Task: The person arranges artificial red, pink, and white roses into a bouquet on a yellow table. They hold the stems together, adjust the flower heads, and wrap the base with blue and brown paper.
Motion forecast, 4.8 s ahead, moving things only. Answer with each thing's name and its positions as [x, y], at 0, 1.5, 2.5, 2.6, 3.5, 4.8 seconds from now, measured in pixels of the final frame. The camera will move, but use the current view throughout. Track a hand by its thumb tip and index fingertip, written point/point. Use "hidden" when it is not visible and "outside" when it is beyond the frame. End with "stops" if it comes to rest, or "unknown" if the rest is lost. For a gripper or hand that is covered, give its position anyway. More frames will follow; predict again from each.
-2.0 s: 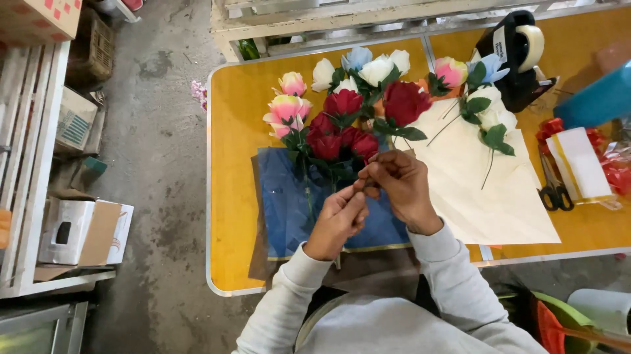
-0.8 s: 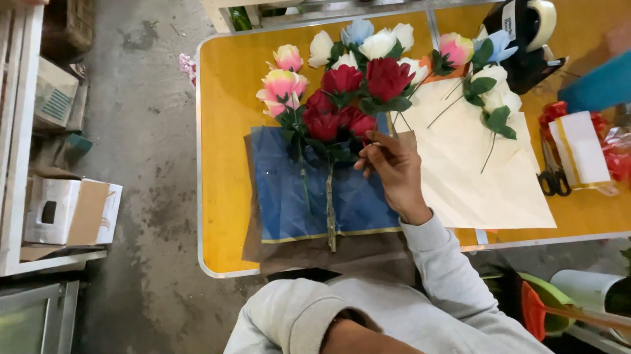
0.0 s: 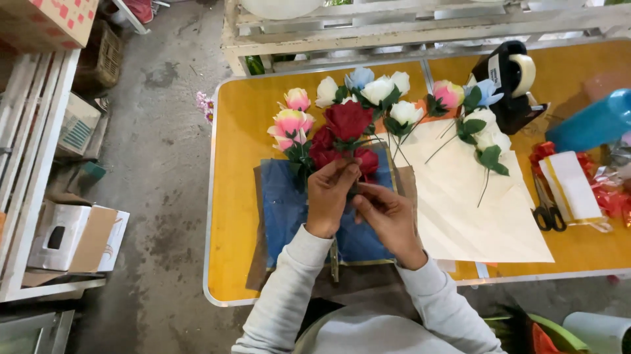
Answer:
single red artificial rose: [348, 128] [299, 135] [341, 168] [379, 164] [477, 158] [424, 125]
bunch of red artificial roses: [335, 159] [335, 159] [335, 159] [335, 159] [366, 109] [364, 114]
left hand: [356, 166]/[360, 162] [319, 161]/[324, 156] [343, 197]/[343, 190] [337, 202]/[327, 193] [333, 189]/[338, 177] [344, 204]/[348, 192]
right hand: [357, 197]/[357, 187] [348, 209]/[340, 200] [349, 227]/[345, 213] [365, 224]/[363, 209] [414, 193]/[411, 188] [373, 171]/[379, 166]

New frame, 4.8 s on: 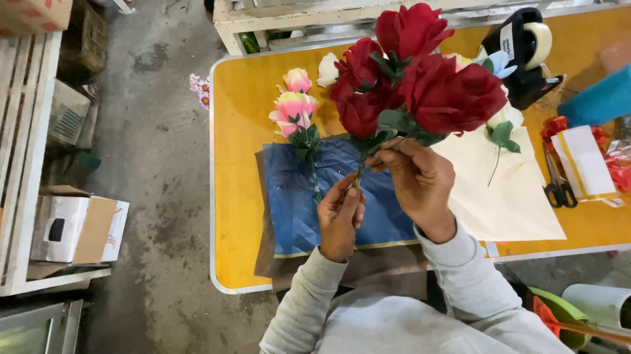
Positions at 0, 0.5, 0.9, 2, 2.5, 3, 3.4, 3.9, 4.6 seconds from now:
single red artificial rose: [444, 101] [459, 91] [496, 81] [499, 75] [510, 86] [492, 63] [507, 72] [504, 85] [493, 76]
bunch of red artificial roses: [380, 90] [375, 93] [384, 94] [380, 89] [385, 89] [378, 94] [372, 98] [359, 106] [378, 107]
left hand: [354, 188]/[357, 176] [352, 189]/[360, 174] [354, 189]/[363, 173] [356, 188]/[358, 172] [350, 185]/[362, 169] [347, 188]/[363, 172] [346, 193]/[360, 177] [339, 190]/[355, 179] [344, 197]/[361, 186]
right hand: [386, 153]/[394, 147] [389, 147]/[398, 142] [408, 134]/[406, 135] [404, 131]/[406, 131] [411, 130]/[410, 124] [402, 132]/[403, 125] [403, 137]/[405, 130] [377, 158]/[402, 146] [385, 156]/[395, 148]

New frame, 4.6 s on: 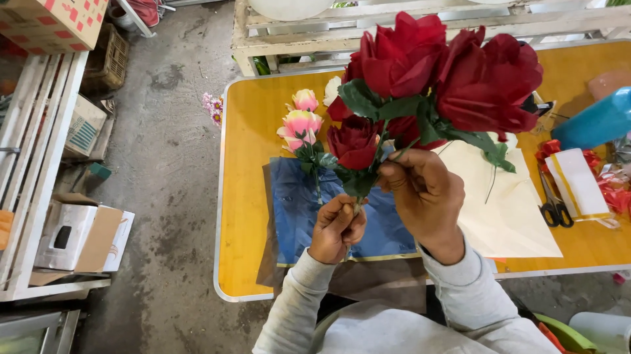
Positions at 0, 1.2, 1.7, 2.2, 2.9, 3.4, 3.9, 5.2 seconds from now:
single red artificial rose: [481, 94] [490, 95] [478, 102] [516, 109] [468, 102] [460, 117] [402, 164] [533, 135]
bunch of red artificial roses: [380, 113] [372, 105] [368, 99] [374, 101] [366, 104] [370, 105] [373, 101] [357, 109]
left hand: [347, 206]/[364, 196] [344, 199]/[358, 187] [351, 200]/[356, 181] [352, 199]/[360, 190] [353, 198]/[367, 190] [354, 199]/[365, 190] [355, 200]/[364, 192] [352, 197]/[371, 194]
right hand: [386, 165]/[395, 158] [388, 162]/[396, 157] [384, 161]/[393, 160] [400, 159]/[405, 158] [379, 159]/[387, 157] [383, 157]/[386, 155] [375, 162]/[379, 170] [402, 168]/[406, 161]

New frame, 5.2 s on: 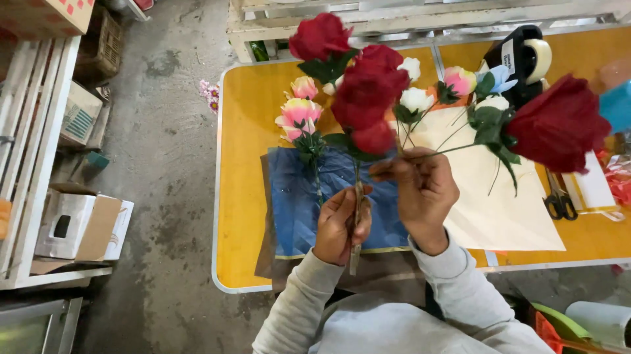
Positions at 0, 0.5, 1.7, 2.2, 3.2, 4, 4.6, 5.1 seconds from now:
single red artificial rose: [544, 128] [545, 184] [593, 171] [571, 191] [464, 88] [426, 86] [508, 100] [492, 87]
bunch of red artificial roses: [357, 98] [354, 98] [414, 121] [397, 112] [391, 105] [388, 123] [391, 103] [391, 105]
left hand: [351, 191]/[371, 188] [347, 188]/[361, 181] [345, 202]/[355, 198] [346, 199]/[359, 198] [354, 199]/[367, 193] [354, 197]/[366, 192] [355, 197]/[365, 183] [355, 200]/[366, 185]
right hand: [404, 161]/[408, 154] [397, 173]/[399, 169] [411, 177]/[424, 176] [397, 183]/[411, 188] [391, 158]/[394, 150] [383, 162]/[395, 155] [394, 152]/[401, 158] [392, 157]/[399, 159]

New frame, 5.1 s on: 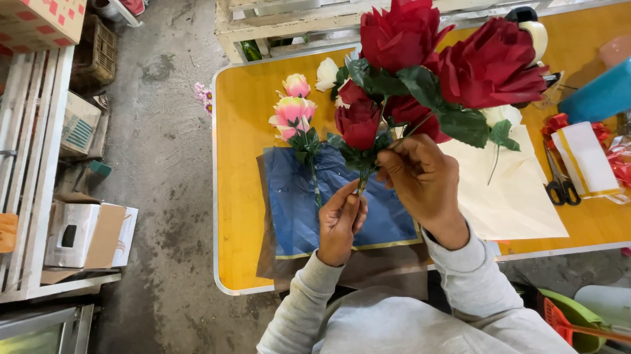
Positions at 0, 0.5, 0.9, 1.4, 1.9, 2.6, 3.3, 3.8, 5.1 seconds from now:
single red artificial rose: [481, 75] [487, 72] [508, 25] [560, 30] [547, 52] [539, 54] [506, 39] outside [477, 56]
bunch of red artificial roses: [383, 98] [387, 99] [384, 47] outside outside outside outside outside [353, 73]
left hand: [350, 197]/[361, 181] [353, 199]/[365, 183] [342, 153]/[352, 142] [367, 93]/[373, 89] [367, 75]/[375, 74] [370, 74]/[375, 70] [367, 76]/[372, 75] [381, 118]/[388, 99] [339, 176]/[346, 167]
right hand: [384, 152]/[391, 154] [387, 154]/[395, 155] [374, 114]/[386, 112] [403, 59]/[407, 58] [414, 66]/[410, 62] [408, 69]/[411, 67] [394, 64]/[398, 65] [420, 58]/[424, 57] [359, 136]/[364, 138]

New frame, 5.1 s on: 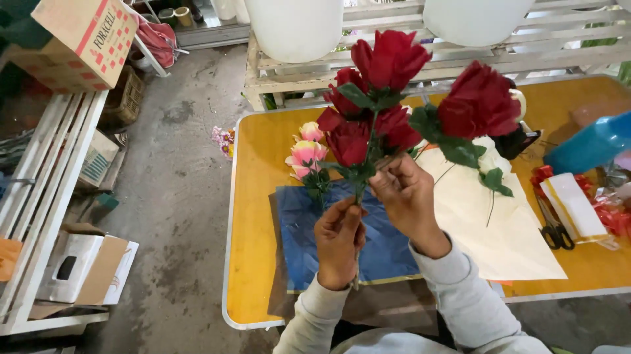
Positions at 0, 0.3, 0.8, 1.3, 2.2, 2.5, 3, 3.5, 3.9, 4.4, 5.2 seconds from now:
single red artificial rose: [470, 110] [466, 115] [468, 118] [538, 87] [527, 148] [529, 154] [505, 151] [497, 151] [466, 163] [464, 146] [455, 148]
bunch of red artificial roses: [369, 120] [371, 127] [375, 125] [360, 123] [379, 127] [379, 130] [376, 131] [376, 133] [372, 135] [383, 138] [384, 151]
left hand: [354, 206]/[360, 199] [360, 210]/[365, 203] [363, 211]/[371, 206] [350, 215]/[356, 196] [354, 219]/[362, 207] [357, 221]/[364, 209] [359, 223]/[367, 213] [358, 222]/[369, 213] [360, 223]/[369, 214] [368, 229]/[373, 217] [373, 237]/[387, 237]
right hand: [374, 171]/[378, 173] [378, 177]/[385, 179] [383, 180]/[390, 181] [416, 162]/[422, 164] [391, 185]/[395, 183] [391, 184]/[397, 181] [385, 187]/[390, 187] [381, 188]/[388, 189] [371, 195]/[374, 196] [380, 196]/[388, 200] [382, 212]/[390, 219]

